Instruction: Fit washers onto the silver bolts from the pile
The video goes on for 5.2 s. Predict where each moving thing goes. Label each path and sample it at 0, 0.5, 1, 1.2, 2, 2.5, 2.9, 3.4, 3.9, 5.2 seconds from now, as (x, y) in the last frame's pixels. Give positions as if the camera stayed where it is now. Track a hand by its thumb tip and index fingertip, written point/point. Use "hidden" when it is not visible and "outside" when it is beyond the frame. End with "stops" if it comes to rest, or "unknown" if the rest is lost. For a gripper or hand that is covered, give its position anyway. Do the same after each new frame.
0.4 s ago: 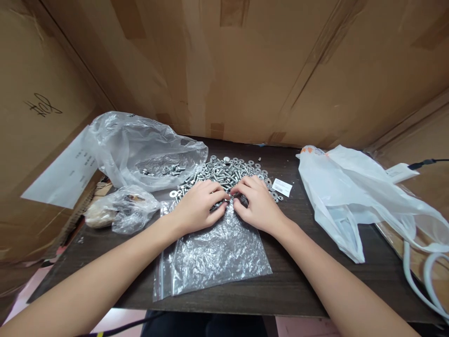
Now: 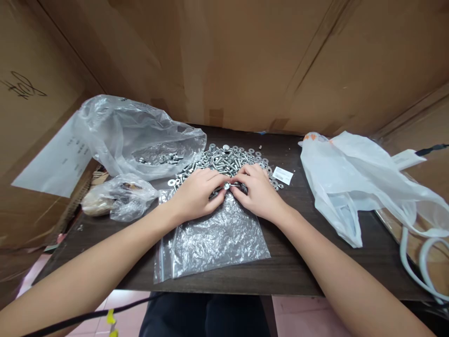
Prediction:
silver bolt: hidden (222, 187) (228, 180) (228, 180) (229, 182) (228, 181) (221, 183) (226, 187) (224, 184) (227, 183)
small silver washer: hidden hidden hidden hidden hidden hidden hidden hidden (279, 180) (230, 183)
left hand: (224, 190)/(230, 183) (227, 187)/(234, 178) (225, 181)/(228, 180) (223, 180)/(226, 181) (224, 183)/(224, 182) (224, 183)/(224, 182) (224, 184)/(224, 183) (226, 188)/(226, 186) (224, 186)/(225, 185) (225, 184)/(227, 184)
right hand: (232, 186)/(230, 184) (227, 183)/(229, 192) (240, 186)/(241, 187) (234, 189)/(232, 188) (235, 184)/(233, 182) (233, 185)/(231, 183) (258, 172)/(248, 166) (286, 190)/(280, 185) (282, 181)/(281, 181) (233, 183)/(229, 183)

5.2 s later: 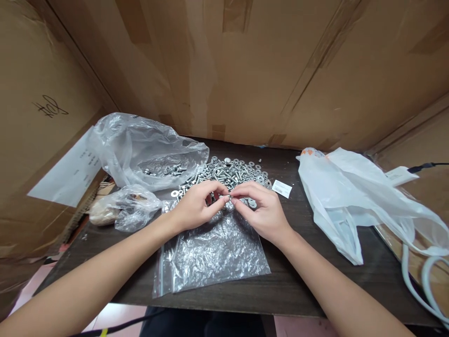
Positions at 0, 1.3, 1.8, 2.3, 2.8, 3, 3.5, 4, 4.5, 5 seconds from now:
silver bolt: (229, 197) (232, 197) (232, 200) (233, 202) (234, 198) (231, 201) (231, 200) (230, 202) (230, 199) (231, 205)
left hand: (227, 198)/(229, 198) (231, 201)/(233, 200) (231, 202)/(233, 201) (231, 203)/(233, 202) (230, 200)/(231, 199) (230, 203)/(232, 202) (230, 202)/(232, 200) (230, 202)/(232, 202) (230, 202)/(233, 201) (230, 206)/(233, 204)
right hand: (235, 198)/(231, 198) (239, 195)/(242, 208) (238, 197)/(245, 214) (236, 192)/(244, 216) (236, 202)/(235, 198) (236, 197)/(240, 210) (236, 197)/(239, 210) (231, 201)/(234, 207) (231, 201)/(235, 209) (235, 193)/(242, 223)

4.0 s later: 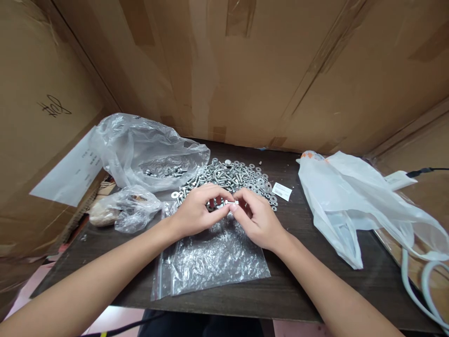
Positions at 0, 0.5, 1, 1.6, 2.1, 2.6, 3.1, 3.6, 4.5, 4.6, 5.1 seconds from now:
right hand: (232, 203)/(234, 209) (231, 203)/(235, 211) (236, 195)/(243, 225) (234, 197)/(242, 223) (232, 201)/(237, 213) (232, 203)/(233, 205) (235, 194)/(239, 220) (233, 193)/(241, 227) (236, 196)/(236, 208) (234, 199)/(237, 207) (235, 196)/(232, 207)

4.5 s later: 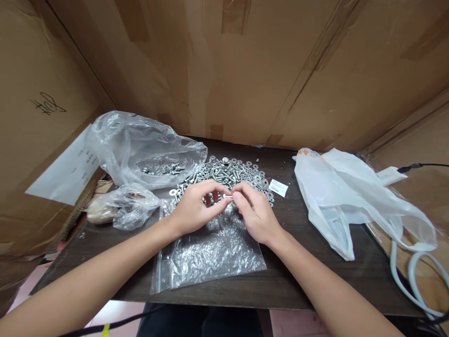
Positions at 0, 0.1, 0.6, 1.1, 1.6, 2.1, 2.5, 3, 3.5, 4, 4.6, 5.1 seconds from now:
silver bolt: (229, 197) (227, 198) (229, 196) (232, 201) (231, 202) (231, 204) (228, 196) (231, 203) (232, 205) (232, 203) (234, 207) (230, 201)
left hand: (228, 200)/(230, 198) (229, 200)/(230, 199) (228, 199)/(230, 197) (229, 202)/(233, 201) (228, 203)/(233, 202) (228, 204)/(235, 203) (227, 200)/(230, 198) (228, 204)/(233, 202) (230, 205)/(235, 204) (231, 205)/(234, 203) (231, 208)/(234, 206) (230, 203)/(232, 201)
right hand: (232, 193)/(232, 205) (230, 196)/(233, 203) (231, 192)/(229, 203) (233, 188)/(236, 213) (232, 190)/(239, 218) (232, 190)/(242, 220) (229, 198)/(230, 203) (230, 190)/(235, 216) (230, 189)/(239, 220) (232, 191)/(242, 218) (233, 190)/(241, 215) (231, 192)/(237, 213)

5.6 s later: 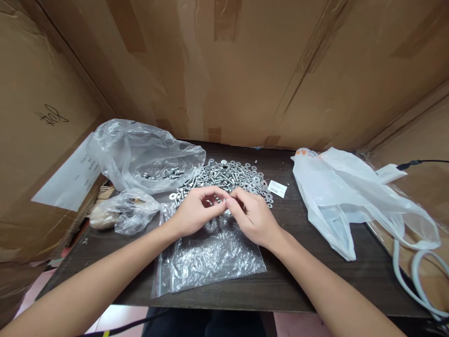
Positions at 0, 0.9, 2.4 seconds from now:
right hand: (228, 198)/(232, 209) (228, 198)/(230, 209) (227, 192)/(236, 219)

